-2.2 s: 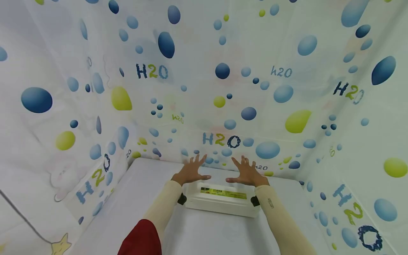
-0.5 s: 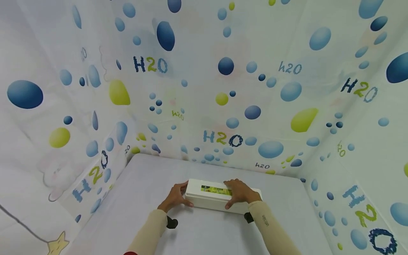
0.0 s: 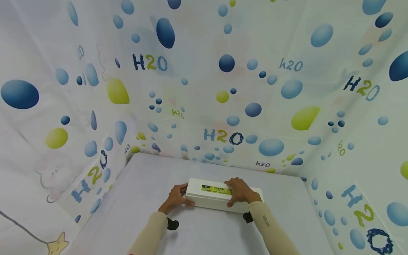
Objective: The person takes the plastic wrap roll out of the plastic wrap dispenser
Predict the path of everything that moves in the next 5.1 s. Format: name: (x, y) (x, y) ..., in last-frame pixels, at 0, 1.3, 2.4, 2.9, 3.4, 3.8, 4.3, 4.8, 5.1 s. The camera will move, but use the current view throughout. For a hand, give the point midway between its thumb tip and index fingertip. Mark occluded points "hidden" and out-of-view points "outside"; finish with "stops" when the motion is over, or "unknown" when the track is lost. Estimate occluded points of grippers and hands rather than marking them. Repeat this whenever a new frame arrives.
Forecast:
white dispenser lid with yellow-green label: (224, 191) (232, 183) (249, 180) (252, 181) (256, 182) (258, 182) (261, 182) (264, 183) (266, 183)
right hand: (221, 194) (230, 187) (245, 184) (248, 185) (251, 186) (253, 186) (255, 186) stops

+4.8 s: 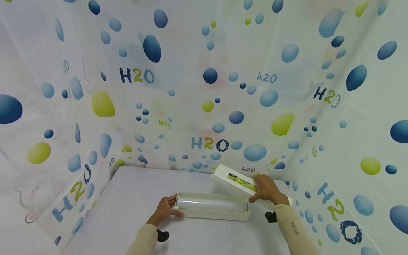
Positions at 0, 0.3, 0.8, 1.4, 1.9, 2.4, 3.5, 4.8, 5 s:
white dispenser lid with yellow-green label: (251, 187) (252, 187) (253, 187) (255, 188) (257, 188) (259, 189) (262, 192) (268, 186) (268, 187)
right hand: (244, 191) (245, 191) (246, 191) (249, 192) (250, 192) (251, 194) (255, 196) (260, 192) (260, 193)

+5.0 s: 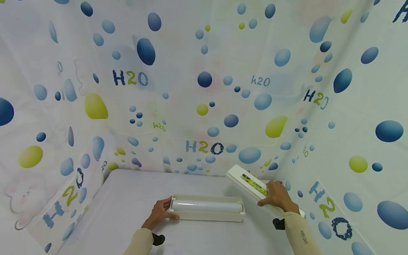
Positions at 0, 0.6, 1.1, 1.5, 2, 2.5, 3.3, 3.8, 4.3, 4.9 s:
white dispenser lid with yellow-green label: (263, 191) (264, 192) (265, 193) (265, 193) (267, 194) (267, 195) (269, 196) (270, 197) stops
right hand: (255, 198) (256, 198) (257, 198) (258, 200) (259, 200) (260, 200) (262, 202) (263, 203) stops

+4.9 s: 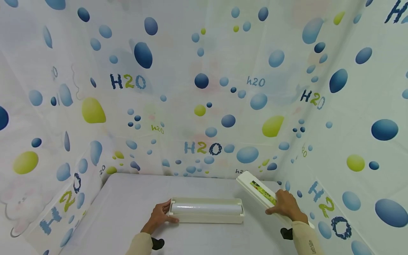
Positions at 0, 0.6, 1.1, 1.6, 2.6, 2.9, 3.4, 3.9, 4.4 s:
white dispenser lid with yellow-green label: (272, 200) (272, 202) (274, 203) (274, 204) (276, 206) (276, 208) (277, 211) stops
right hand: (265, 206) (266, 209) (268, 209) (268, 210) (269, 212) (269, 214) (270, 216) (270, 217) unknown

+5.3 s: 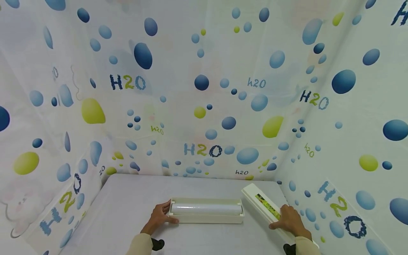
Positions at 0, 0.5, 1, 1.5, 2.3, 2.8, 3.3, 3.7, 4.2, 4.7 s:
white dispenser lid with yellow-green label: (277, 215) (277, 216) (276, 218) (276, 220) (276, 222) (276, 222) (275, 224) (274, 225) stops
right hand: (270, 221) (270, 222) (270, 223) (270, 225) (270, 228) (269, 228) (268, 229) (268, 231) (267, 232) (265, 233)

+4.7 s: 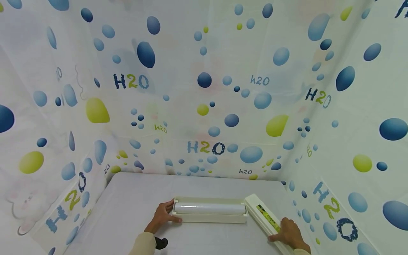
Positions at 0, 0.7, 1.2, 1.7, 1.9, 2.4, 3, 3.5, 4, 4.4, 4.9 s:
right hand: (269, 234) (269, 236) (268, 239) (268, 240) (267, 239) (268, 221) (246, 178) (222, 175) (226, 200) (226, 209) (225, 210)

